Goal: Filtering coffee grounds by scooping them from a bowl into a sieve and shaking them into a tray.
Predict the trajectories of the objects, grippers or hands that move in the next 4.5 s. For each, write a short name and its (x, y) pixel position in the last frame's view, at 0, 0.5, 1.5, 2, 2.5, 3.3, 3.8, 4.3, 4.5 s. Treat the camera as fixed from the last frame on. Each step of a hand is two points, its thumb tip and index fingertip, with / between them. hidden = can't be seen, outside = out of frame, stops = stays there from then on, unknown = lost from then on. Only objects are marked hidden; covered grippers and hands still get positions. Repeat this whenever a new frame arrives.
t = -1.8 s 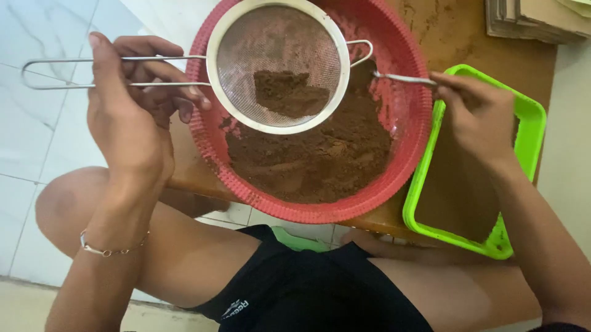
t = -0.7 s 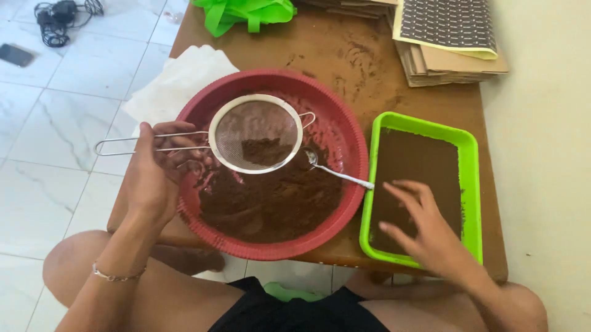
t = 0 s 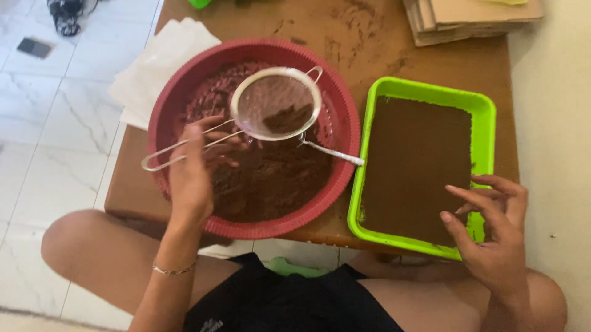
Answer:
metal mesh sieve: (274, 104) (347, 129) (424, 169) (387, 115) (396, 122) (397, 100) (400, 95) (394, 92) (393, 92)
left hand: (191, 126)/(222, 120) (262, 139)/(286, 135) (344, 136)/(368, 158) (315, 108)/(336, 121) (317, 98)/(344, 108) (321, 76)/(342, 84) (325, 70)/(346, 77) (319, 59)/(341, 70) (321, 56)/(342, 69)
right hand: (443, 218)/(451, 192) (470, 211)/(474, 189) (479, 156)/(465, 153) (499, 170)/(489, 156) (488, 182)/(489, 172) (488, 181)/(488, 174) (482, 184)/(481, 177) stops

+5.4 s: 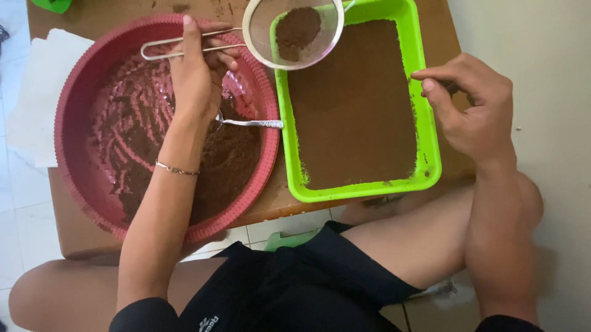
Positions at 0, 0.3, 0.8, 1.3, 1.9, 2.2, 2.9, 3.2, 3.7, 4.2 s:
metal mesh sieve: (292, 26) (301, 53) (313, 88) (322, 96) (316, 144) (324, 139) (346, 118) (380, 118) (387, 109) (389, 117)
left hand: (188, 21)/(225, 25) (196, 25)/(235, 36) (205, 56)/(242, 73) (210, 91)/(255, 97) (213, 120)/(252, 133) (223, 119)/(261, 130) (251, 102)/(286, 114) (291, 91)/(318, 108) (298, 88)/(328, 102) (301, 86)/(330, 105)
right hand: (424, 85)/(419, 76) (425, 86)/(419, 78) (426, 82)/(420, 73) (430, 86)/(424, 70) (414, 88)/(410, 74) (413, 85)/(408, 68) (457, 37)/(451, 29) (471, 36)/(466, 29) (466, 41)/(461, 31) (469, 41)/(462, 34)

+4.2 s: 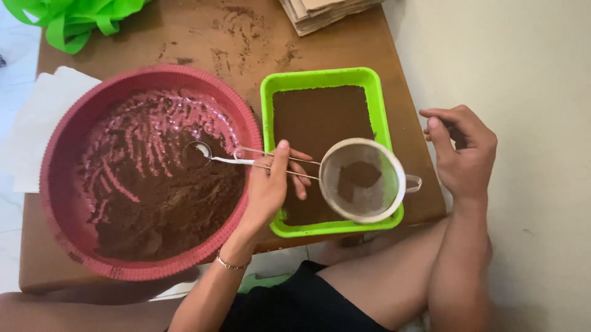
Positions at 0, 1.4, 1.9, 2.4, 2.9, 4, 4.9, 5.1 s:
metal mesh sieve: (360, 180) (354, 160) (349, 108) (342, 102) (334, 96) (345, 105) (323, 94) (323, 90)
left hand: (283, 144)/(309, 162) (269, 125)/(299, 143) (267, 87)/(293, 100) (261, 81)/(288, 92) (250, 82)/(280, 92) (271, 97)/(297, 100) (250, 96)/(280, 96) (251, 97)/(277, 95)
right hand: (432, 123)/(425, 116) (435, 129)/(428, 122) (438, 125)/(431, 120) (438, 126)/(431, 121) (433, 130)/(427, 124) (398, 98)/(395, 93) (420, 93)/(414, 92) (421, 95)/(417, 95)

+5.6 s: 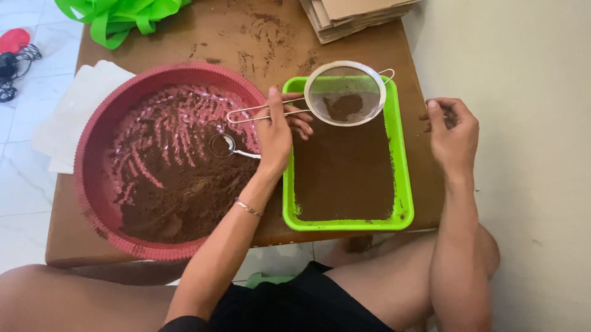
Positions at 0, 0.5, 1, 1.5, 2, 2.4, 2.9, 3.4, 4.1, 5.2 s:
metal mesh sieve: (344, 94) (341, 89) (337, 116) (332, 120) (332, 133) (330, 122) (329, 127) (328, 121) (323, 103) (324, 116)
left hand: (268, 92)/(299, 95) (270, 90)/(295, 93) (272, 84)/(294, 100) (264, 80)/(286, 98) (260, 88)/(287, 105) (262, 85)/(287, 101) (258, 85)/(284, 102) (258, 89)/(286, 104) (250, 82)/(273, 98) (254, 84)/(280, 98)
right hand: (434, 105)/(430, 105) (433, 105)/(429, 104) (443, 105)/(436, 105) (421, 120)/(419, 111) (420, 114)/(418, 109) (418, 119)/(419, 110) (420, 119)/(420, 112) (415, 122)/(414, 113) (410, 125)/(409, 113) (408, 122)/(410, 112)

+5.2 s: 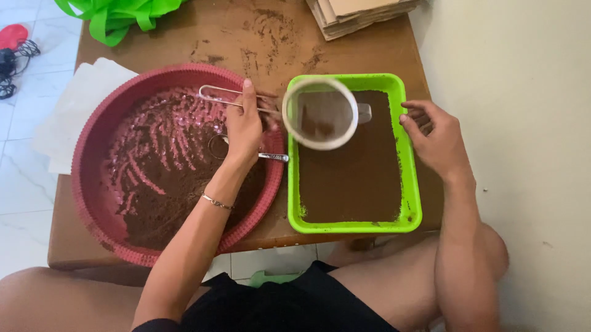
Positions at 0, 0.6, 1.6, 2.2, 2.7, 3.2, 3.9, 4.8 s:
metal mesh sieve: (319, 113) (323, 110) (323, 109) (323, 106) (324, 116) (325, 112) (330, 90) (324, 101)
left hand: (246, 82)/(273, 96) (252, 81)/(279, 94) (259, 66)/(278, 93) (262, 60)/(283, 81) (264, 56)/(285, 82) (276, 46)/(296, 75) (286, 34)/(305, 69) (260, 44)/(289, 70)
right hand: (403, 118)/(404, 107) (411, 123)/(412, 109) (412, 126)/(412, 112) (397, 132)/(387, 116) (407, 123)/(404, 110) (407, 124)/(405, 111) stops

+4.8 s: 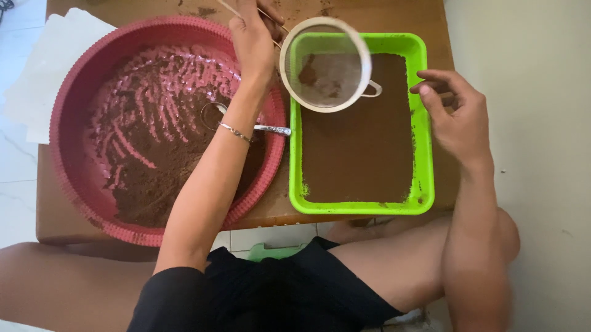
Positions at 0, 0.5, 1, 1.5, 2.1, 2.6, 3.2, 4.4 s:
metal mesh sieve: (324, 65) (335, 62) (341, 50) (324, 44) (331, 74) (330, 103) (325, 146) (328, 160)
left hand: outside/(283, 26) outside/(295, 15) outside/(299, 6) (234, 2)/(263, 20) (267, 36)/(277, 38) (262, 58)/(272, 64) (272, 91)/(281, 98) (271, 109)/(279, 115)

